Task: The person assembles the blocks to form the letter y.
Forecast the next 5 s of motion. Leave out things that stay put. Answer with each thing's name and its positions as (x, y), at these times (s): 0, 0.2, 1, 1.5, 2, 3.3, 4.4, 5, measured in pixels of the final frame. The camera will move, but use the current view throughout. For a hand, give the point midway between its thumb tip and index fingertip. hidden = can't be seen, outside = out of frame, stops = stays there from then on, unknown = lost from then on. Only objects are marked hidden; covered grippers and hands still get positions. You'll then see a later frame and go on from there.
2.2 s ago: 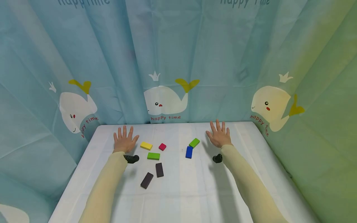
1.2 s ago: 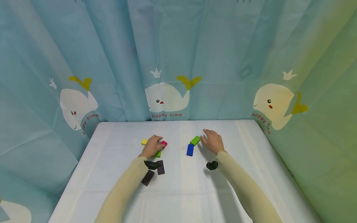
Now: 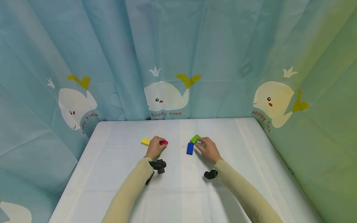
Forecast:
small red square block: (164, 142) (166, 143) (171, 140) (177, 140) (180, 142) (188, 147) stops
blue rectangular block: (190, 149) (190, 149) (190, 148) (191, 143) (192, 140) (197, 142) (194, 143) (194, 143)
left hand: (173, 143) (174, 143) (180, 139) (185, 140) (188, 141) (196, 147) stops
right hand: (203, 142) (202, 145) (195, 147) (196, 141) (198, 140) (204, 141) (201, 142) (201, 142)

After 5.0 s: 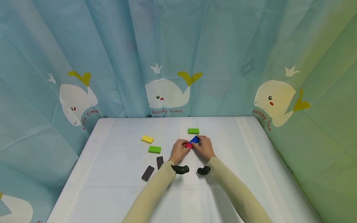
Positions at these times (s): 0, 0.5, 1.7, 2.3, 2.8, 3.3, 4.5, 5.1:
green rectangular block: (193, 131) (193, 131) (193, 131) (193, 131) (193, 130) (193, 131) (197, 130) (202, 132)
right hand: (201, 140) (202, 139) (205, 130) (202, 130) (201, 129) (200, 129) (204, 129) (210, 131)

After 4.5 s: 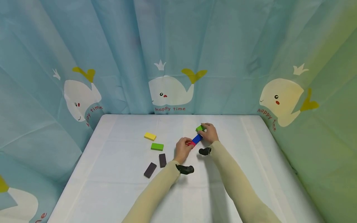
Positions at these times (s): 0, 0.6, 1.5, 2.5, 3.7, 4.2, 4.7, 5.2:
left hand: (200, 143) (200, 144) (200, 144) (200, 144) (200, 144) (199, 142) (182, 138) (168, 143)
right hand: (207, 128) (213, 130) (212, 131) (210, 132) (210, 131) (211, 131) (206, 138) (203, 141)

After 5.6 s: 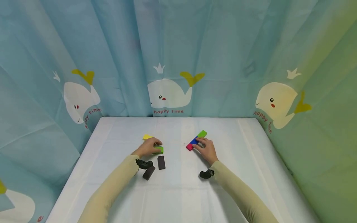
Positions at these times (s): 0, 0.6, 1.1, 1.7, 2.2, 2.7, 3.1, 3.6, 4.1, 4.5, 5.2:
green rectangular block: (159, 150) (159, 148) (160, 149) (164, 145) (174, 137) (178, 137) (180, 140) (183, 140) stops
left hand: (169, 148) (168, 146) (168, 149) (173, 147) (182, 137) (186, 138) (187, 139) (190, 140) stops

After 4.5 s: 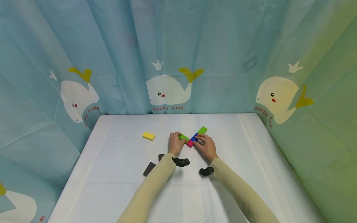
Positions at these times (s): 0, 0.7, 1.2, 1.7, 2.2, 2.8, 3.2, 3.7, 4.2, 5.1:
yellow rectangular block: (148, 136) (148, 136) (148, 136) (148, 136) (148, 136) (148, 136) (148, 136) (151, 137) (153, 136) (163, 134)
left hand: (191, 137) (192, 137) (192, 138) (192, 138) (191, 137) (178, 127) (155, 127) (154, 132) (157, 132) (172, 133)

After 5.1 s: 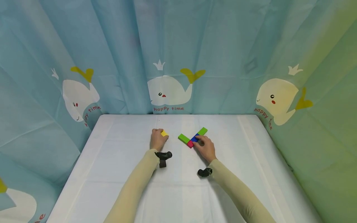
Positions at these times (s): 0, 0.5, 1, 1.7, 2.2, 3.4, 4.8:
yellow rectangular block: (164, 134) (170, 132) (173, 133) stops
left hand: (173, 133) (179, 131) stops

